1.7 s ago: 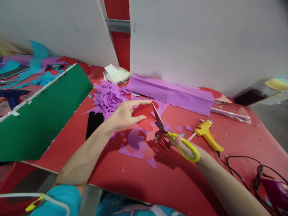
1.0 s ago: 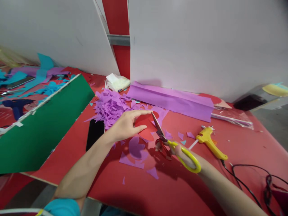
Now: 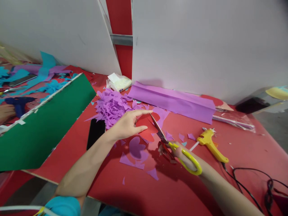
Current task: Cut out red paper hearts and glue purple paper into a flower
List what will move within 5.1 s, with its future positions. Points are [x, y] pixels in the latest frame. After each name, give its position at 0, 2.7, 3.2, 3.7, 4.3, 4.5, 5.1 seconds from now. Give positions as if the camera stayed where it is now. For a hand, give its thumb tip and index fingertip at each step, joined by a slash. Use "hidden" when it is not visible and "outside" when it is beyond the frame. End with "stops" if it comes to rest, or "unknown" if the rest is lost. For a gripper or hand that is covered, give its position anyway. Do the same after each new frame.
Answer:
scissors with yellow and red handles: [165, 140] [164, 141] [162, 138] [167, 126] [175, 121] [166, 124] [176, 140]
red paper cutout: [147, 127] [148, 127] [143, 121] [147, 123] [156, 135] [156, 142] [151, 136]
left hand: [146, 126]/[154, 112] [147, 129]/[154, 110] [141, 123]/[143, 97] [146, 125]/[149, 98] [156, 137]/[150, 118] [154, 136]/[151, 137] [146, 132]/[144, 134]
right hand: [176, 150]/[164, 156] [176, 149]/[166, 158] [169, 142]/[158, 150] [160, 130]/[157, 134] [157, 128]/[164, 126] [155, 135]/[160, 132] [158, 139]/[164, 138]

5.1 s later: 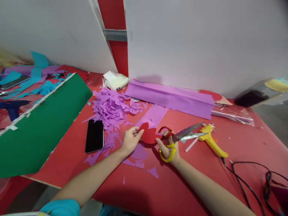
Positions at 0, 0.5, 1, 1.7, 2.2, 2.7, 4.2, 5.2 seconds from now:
scissors with yellow and red handles: [175, 138] [177, 136] [177, 136] [178, 131] [173, 127] [174, 127] [178, 131] [173, 133]
red paper cutout: [149, 134] [149, 133] [150, 133] [152, 136] [156, 146] [156, 147] [149, 134] [148, 135]
left hand: [145, 131]/[142, 133] [146, 130]/[143, 131] [146, 131]/[144, 131] [147, 132]/[144, 132] [152, 140]/[150, 140] [152, 143]/[151, 141] [142, 130]/[142, 132] [144, 128]/[140, 131]
right hand: [157, 137]/[163, 137] [159, 134]/[164, 134] [160, 134]/[162, 135] [165, 132]/[164, 134] [160, 134]/[162, 133] [155, 136]/[161, 133] [158, 135]/[164, 133] unknown

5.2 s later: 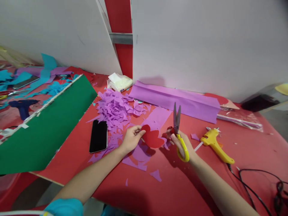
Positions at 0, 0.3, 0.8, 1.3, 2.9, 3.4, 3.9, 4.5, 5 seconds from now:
scissors with yellow and red handles: [177, 136] [176, 136] [179, 137] [176, 138] hidden hidden [172, 140] stops
red paper cutout: [152, 137] [152, 134] [158, 128] [157, 135] [164, 132] [166, 132] [165, 132] [168, 131] [168, 131]
left hand: [148, 130]/[144, 133] [146, 124]/[142, 126] [155, 115]/[150, 117] [152, 123]/[151, 126] [158, 122]/[151, 121] [157, 122]/[151, 122] [156, 124]/[151, 123] [158, 123]/[152, 123] [158, 124]/[152, 123]

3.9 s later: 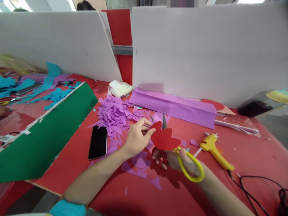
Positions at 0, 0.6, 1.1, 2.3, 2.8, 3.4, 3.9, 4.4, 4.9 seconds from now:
scissors with yellow and red handles: [171, 145] [170, 145] [170, 147] [167, 146] [166, 147] [165, 147] [165, 147] [164, 143] [186, 132]
red paper cutout: [164, 137] [166, 136] [167, 137] [165, 134] [165, 135] [164, 134] [164, 134] [159, 126] [161, 131]
left hand: [155, 129]/[151, 129] [157, 129]/[151, 129] [157, 129]/[151, 129] [156, 129]/[151, 130] [156, 130]/[151, 130] [158, 130]/[151, 130] [158, 129]/[151, 130] [151, 122]/[144, 123] [153, 126]/[148, 126]
right hand: [181, 148]/[157, 159] [178, 145]/[154, 152] [178, 147]/[155, 152] [174, 147]/[155, 151] [172, 147]/[156, 153] [170, 149]/[157, 157] [171, 151]/[153, 154] [170, 147]/[156, 153] [173, 138]/[174, 141]

